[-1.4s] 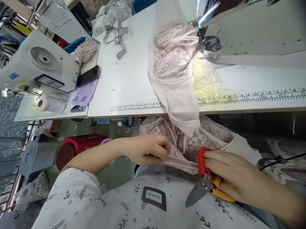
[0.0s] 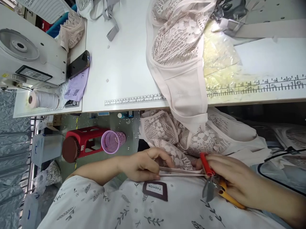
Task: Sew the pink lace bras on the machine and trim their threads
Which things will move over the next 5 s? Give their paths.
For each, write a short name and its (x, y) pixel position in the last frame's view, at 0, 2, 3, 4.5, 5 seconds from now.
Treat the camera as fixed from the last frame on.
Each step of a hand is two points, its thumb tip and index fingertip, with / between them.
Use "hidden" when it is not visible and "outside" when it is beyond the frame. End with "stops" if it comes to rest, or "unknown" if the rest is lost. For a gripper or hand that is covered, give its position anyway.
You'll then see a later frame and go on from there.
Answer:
pink lace bra: (179, 165) (195, 157) (194, 154) (185, 165) (184, 163)
left hand: (162, 181)/(148, 179) (191, 154)/(187, 157) (197, 157)/(189, 152) (168, 142)/(165, 134) (179, 145)/(175, 139)

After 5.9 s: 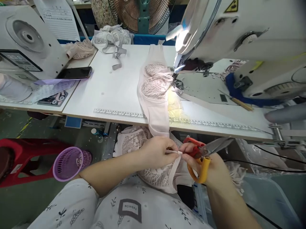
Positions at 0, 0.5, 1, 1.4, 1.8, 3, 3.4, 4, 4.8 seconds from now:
red and yellow handled scissors: (203, 153) (202, 147) (191, 161) (183, 163) (184, 163) (175, 167) (166, 172) (183, 170) (203, 167)
pink lace bra: (164, 173) (165, 170) (161, 166) (160, 165) (160, 165) (151, 163) (144, 159) (146, 160) (149, 155)
left hand: (178, 154)/(176, 157) (179, 153)/(173, 152) (177, 150)/(172, 152) (175, 150)/(167, 150) (175, 150)/(166, 149) (160, 147)/(152, 146) (137, 144)/(135, 144) (121, 138)/(117, 137) (119, 132)/(112, 129)
right hand: (182, 154)/(188, 154) (181, 146)/(186, 148) (188, 169)/(180, 168) (179, 177)/(185, 177) (180, 175)/(186, 178) (164, 167)/(168, 166) (172, 169)/(173, 175) unknown

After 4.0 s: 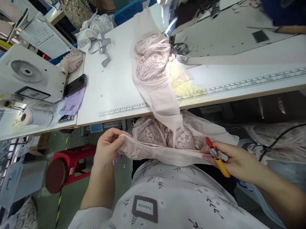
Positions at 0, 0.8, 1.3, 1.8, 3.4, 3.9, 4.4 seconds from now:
red and yellow handled scissors: (207, 152) (235, 143) (230, 146) (225, 148) (232, 138) (217, 145) (217, 146)
pink lace bra: (158, 153) (162, 146) (164, 162) (156, 149) (211, 140) (205, 139) (203, 139)
left hand: (126, 137)/(122, 137) (123, 131)/(117, 130) (111, 151)/(107, 151) (126, 126)/(124, 127) (215, 130)/(203, 135) (207, 125)/(192, 131) (205, 125)/(191, 131)

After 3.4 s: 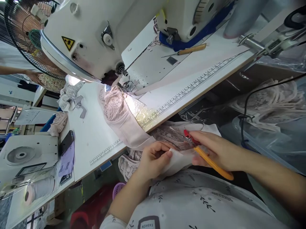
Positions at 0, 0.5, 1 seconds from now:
red and yellow handled scissors: (197, 148) (194, 156) (195, 158)
pink lace bra: (177, 162) (171, 162) (170, 163)
left hand: (174, 152)/(172, 157) (165, 151)/(163, 155) (164, 151)/(163, 155)
right hand: (186, 160)/(197, 151) (192, 164)/(205, 161) (189, 164)/(206, 163)

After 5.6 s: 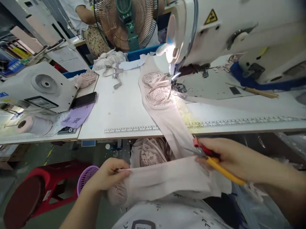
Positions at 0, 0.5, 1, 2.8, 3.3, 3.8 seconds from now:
red and yellow handled scissors: hidden (185, 146) (180, 146) (205, 179) (193, 173) (214, 165)
pink lace bra: (167, 178) (188, 174) (197, 175) (184, 174) (182, 176) (196, 178)
left hand: (130, 171)/(129, 177) (166, 159)/(168, 158) (173, 156)/(170, 157) (183, 156)/(174, 160) (182, 156)/(172, 161) (191, 171)/(187, 159)

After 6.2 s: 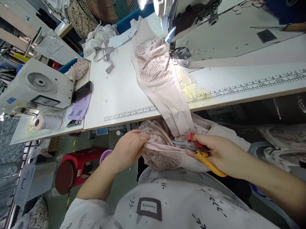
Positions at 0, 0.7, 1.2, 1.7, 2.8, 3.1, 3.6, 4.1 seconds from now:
red and yellow handled scissors: (195, 149) (199, 156) (208, 161) (218, 167) (213, 141) (209, 144) stops
pink lace bra: (167, 156) (172, 160) (169, 159) (180, 163) (179, 158) (177, 157) (177, 158) (175, 159)
left hand: (145, 144)/(151, 143) (150, 162)/(146, 162) (150, 151)/(152, 143) (173, 146)/(170, 137) (190, 135)/(183, 139) (191, 135)/(180, 138) (191, 136)/(182, 139) (189, 136)/(178, 139)
right hand: (191, 153)/(200, 154) (199, 160)/(204, 161) unknown

